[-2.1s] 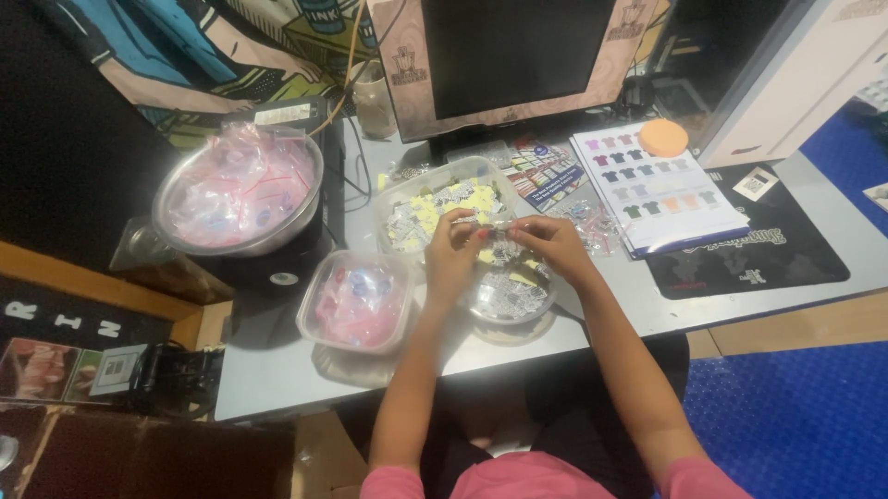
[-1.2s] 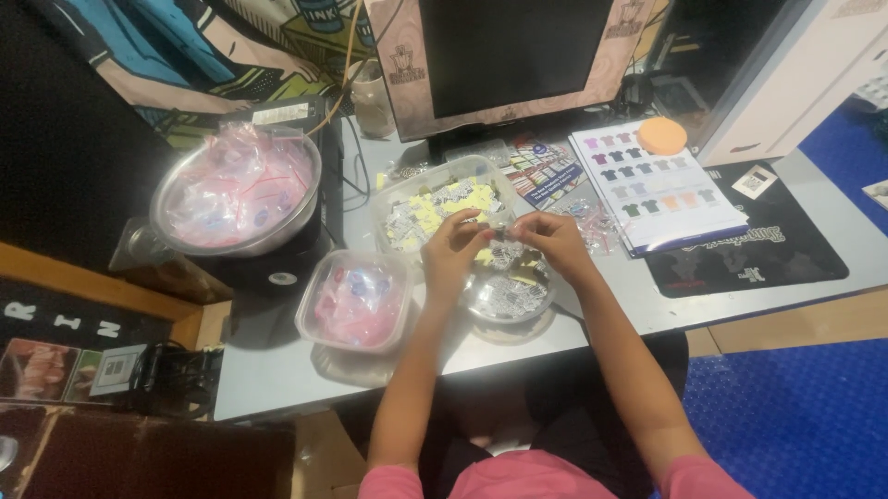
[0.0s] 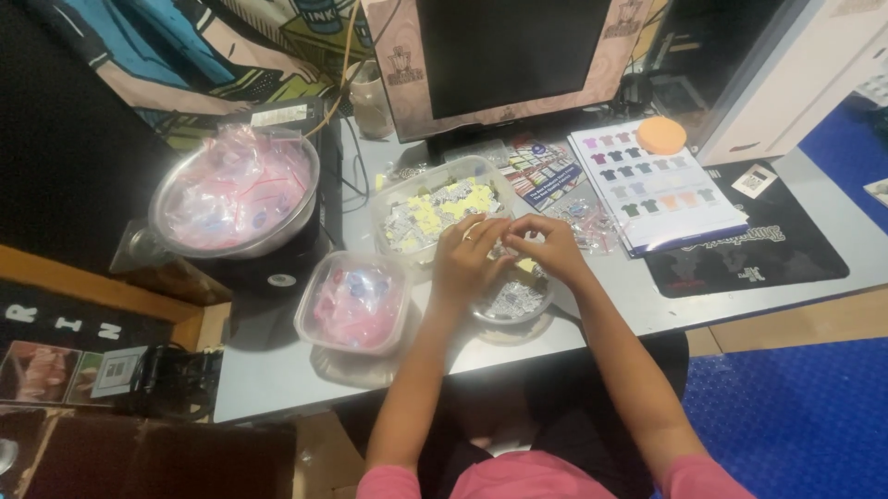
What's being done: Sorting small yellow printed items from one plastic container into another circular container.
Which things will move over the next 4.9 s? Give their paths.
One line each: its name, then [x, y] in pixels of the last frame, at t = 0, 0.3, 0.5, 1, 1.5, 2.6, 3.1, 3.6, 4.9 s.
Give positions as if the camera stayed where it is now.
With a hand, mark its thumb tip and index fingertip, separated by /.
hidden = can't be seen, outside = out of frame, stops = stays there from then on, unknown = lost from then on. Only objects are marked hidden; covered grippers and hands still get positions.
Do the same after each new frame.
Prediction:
small clear zip bag: [504, 249] [495, 233] [481, 230] [490, 229] [494, 236] [501, 248] [502, 248] [497, 245] [498, 257]
small yellow-backed printed piece: hidden hidden hidden [515, 217] [503, 230] hidden hidden hidden hidden
left hand: [522, 261]/[509, 222] [507, 241]/[482, 210] [489, 231]/[458, 205] [502, 244]/[480, 209] [504, 246]/[483, 213] [518, 250]/[502, 221] [519, 252]/[510, 235] [515, 249]/[495, 207] [500, 239]/[485, 226]
right hand: [499, 243]/[503, 235] [513, 223]/[509, 223] [501, 254]/[504, 245] [514, 215]/[519, 211] [502, 233]/[507, 223] [501, 243]/[504, 231] [503, 245]/[504, 233] [502, 248]/[502, 233] [497, 260]/[498, 245]

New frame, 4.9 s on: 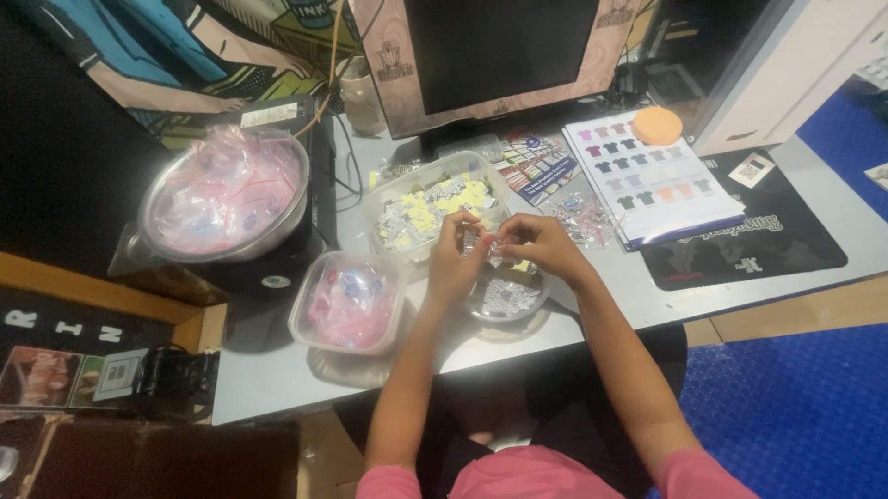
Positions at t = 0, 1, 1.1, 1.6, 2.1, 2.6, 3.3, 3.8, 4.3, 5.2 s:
small clear zip bag: [493, 254] [491, 242] [491, 241] [488, 244] [491, 248] [491, 246] [486, 236] [496, 245] [475, 229] [482, 231]
left hand: [493, 236]/[478, 223] [480, 224]/[458, 202] [479, 225]/[459, 203] [478, 225]/[462, 206] [480, 228]/[468, 211] [484, 231]/[475, 217] [468, 225]/[469, 208] [515, 258]/[499, 222] [475, 214]/[459, 207] [496, 240]/[473, 217]
right hand: [492, 257]/[493, 242] [498, 238]/[503, 235] [499, 241]/[503, 237] [494, 244]/[493, 235] [495, 245]/[495, 236] [493, 243]/[494, 238] [497, 230]/[498, 221] [490, 242]/[493, 235] [491, 250]/[497, 244] [511, 212]/[519, 189]

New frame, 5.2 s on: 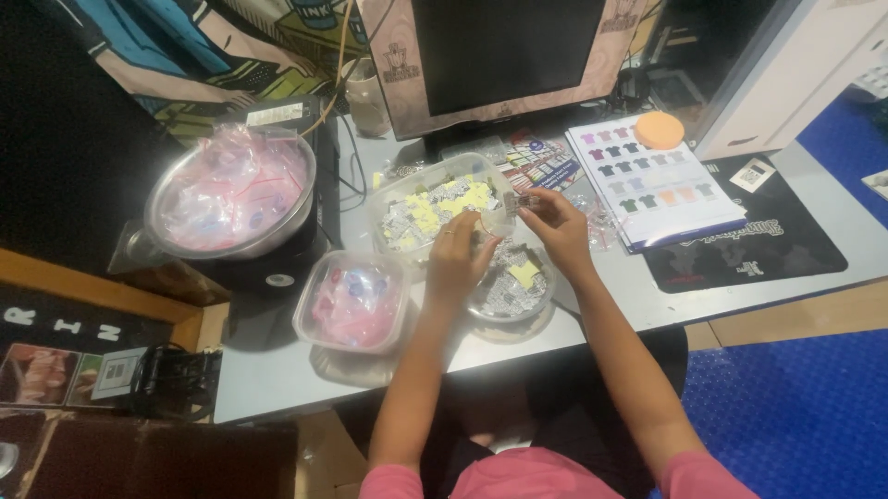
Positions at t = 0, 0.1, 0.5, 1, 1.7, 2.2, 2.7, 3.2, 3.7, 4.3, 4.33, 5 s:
small clear zip bag: [487, 233] [488, 233] [495, 235] [497, 246] stops
small yellow-backed printed piece: [523, 202] [512, 209] [510, 219] [501, 237] hidden hidden hidden hidden hidden hidden hidden hidden
left hand: [500, 242]/[478, 218] [502, 242]/[481, 219] [507, 246]/[485, 218] [513, 252]/[501, 224] [525, 253]/[512, 227] [519, 255]/[509, 230] [519, 250]/[509, 229] [492, 227]/[466, 204] [494, 231]/[479, 210] stops
right hand: [516, 214]/[524, 192] [518, 215]/[521, 203] [506, 228]/[507, 215] [501, 244]/[511, 231] [503, 248]/[512, 222] [504, 254]/[506, 225] [503, 252]/[504, 222] [506, 247]/[511, 221] [505, 251]/[506, 231] [501, 251]/[502, 233] stops

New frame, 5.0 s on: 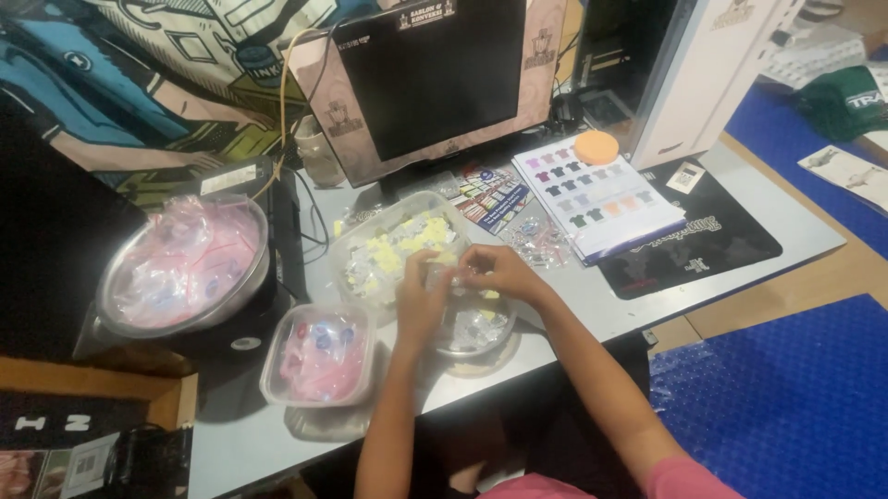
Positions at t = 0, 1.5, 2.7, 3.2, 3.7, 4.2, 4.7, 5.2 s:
left hand: [452, 270]/[435, 256] [433, 259]/[435, 262] [449, 266]/[447, 264] [461, 268]/[455, 264] [461, 272]/[456, 269] [443, 262]/[445, 266] [440, 262]/[440, 259] [432, 263]/[429, 252]
right hand: [456, 284]/[456, 269] [460, 271]/[460, 266] [468, 274]/[463, 265] [467, 278]/[460, 267] [463, 277]/[467, 272] [458, 281]/[456, 272] [457, 283]/[458, 274] [461, 266]/[462, 259]

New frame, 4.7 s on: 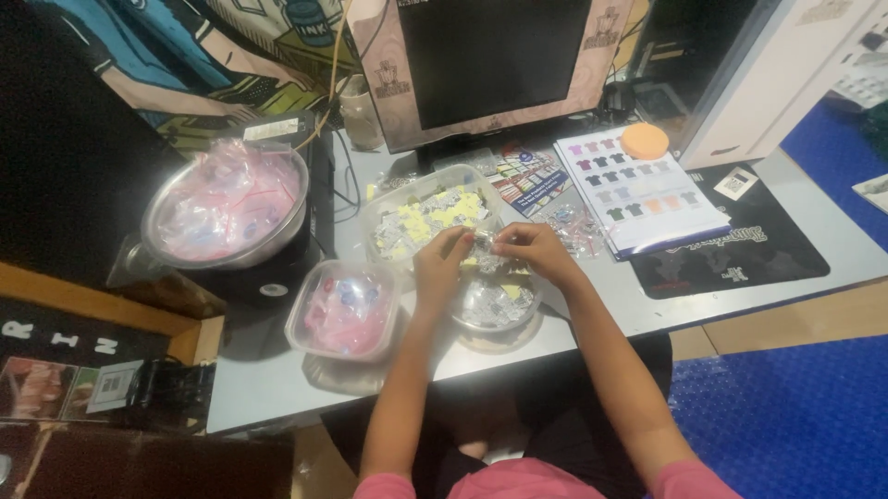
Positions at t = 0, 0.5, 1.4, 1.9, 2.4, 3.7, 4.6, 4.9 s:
small clear zip bag: [483, 254] [481, 249] [461, 234] [443, 235] [459, 235] [469, 236] [479, 238] [479, 240]
left hand: [472, 230]/[471, 228] [466, 229]/[463, 219] [474, 236]/[444, 208] [459, 233]/[434, 213] [472, 235]/[456, 215] [480, 242]/[460, 216] [484, 244]/[470, 218] [490, 248]/[478, 219]
right hand: [485, 254]/[487, 246] [491, 239]/[492, 231] [488, 241]/[488, 235] [471, 265]/[475, 265] [495, 217]/[497, 211] [489, 227]/[490, 219] [485, 234]/[489, 228] [480, 235]/[486, 214]

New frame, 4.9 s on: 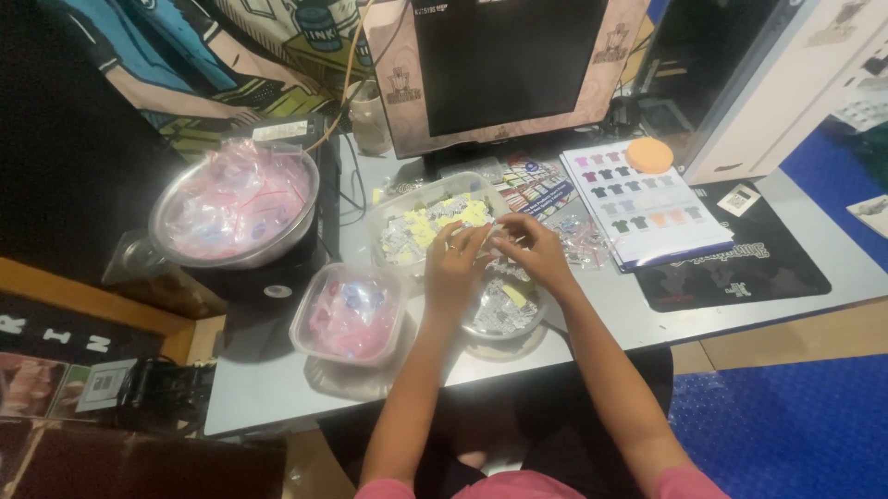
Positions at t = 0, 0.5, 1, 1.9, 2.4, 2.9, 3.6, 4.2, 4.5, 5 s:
left hand: [499, 258]/[489, 228] [501, 257]/[497, 231] [494, 257]/[490, 229] [496, 258]/[491, 230] [500, 259]/[501, 236] [503, 253]/[481, 218] [490, 245]/[475, 238] [473, 229]/[465, 221] [477, 242]/[465, 223] [490, 241]/[480, 224]
right hand: [489, 244]/[496, 224] [489, 248]/[489, 239] [489, 251]/[497, 238] [493, 249]/[494, 241] [491, 252]/[490, 238] [491, 253]/[494, 242] [485, 267]/[487, 253] [493, 245]/[493, 235] [496, 241]/[498, 233] [493, 252]/[502, 245]

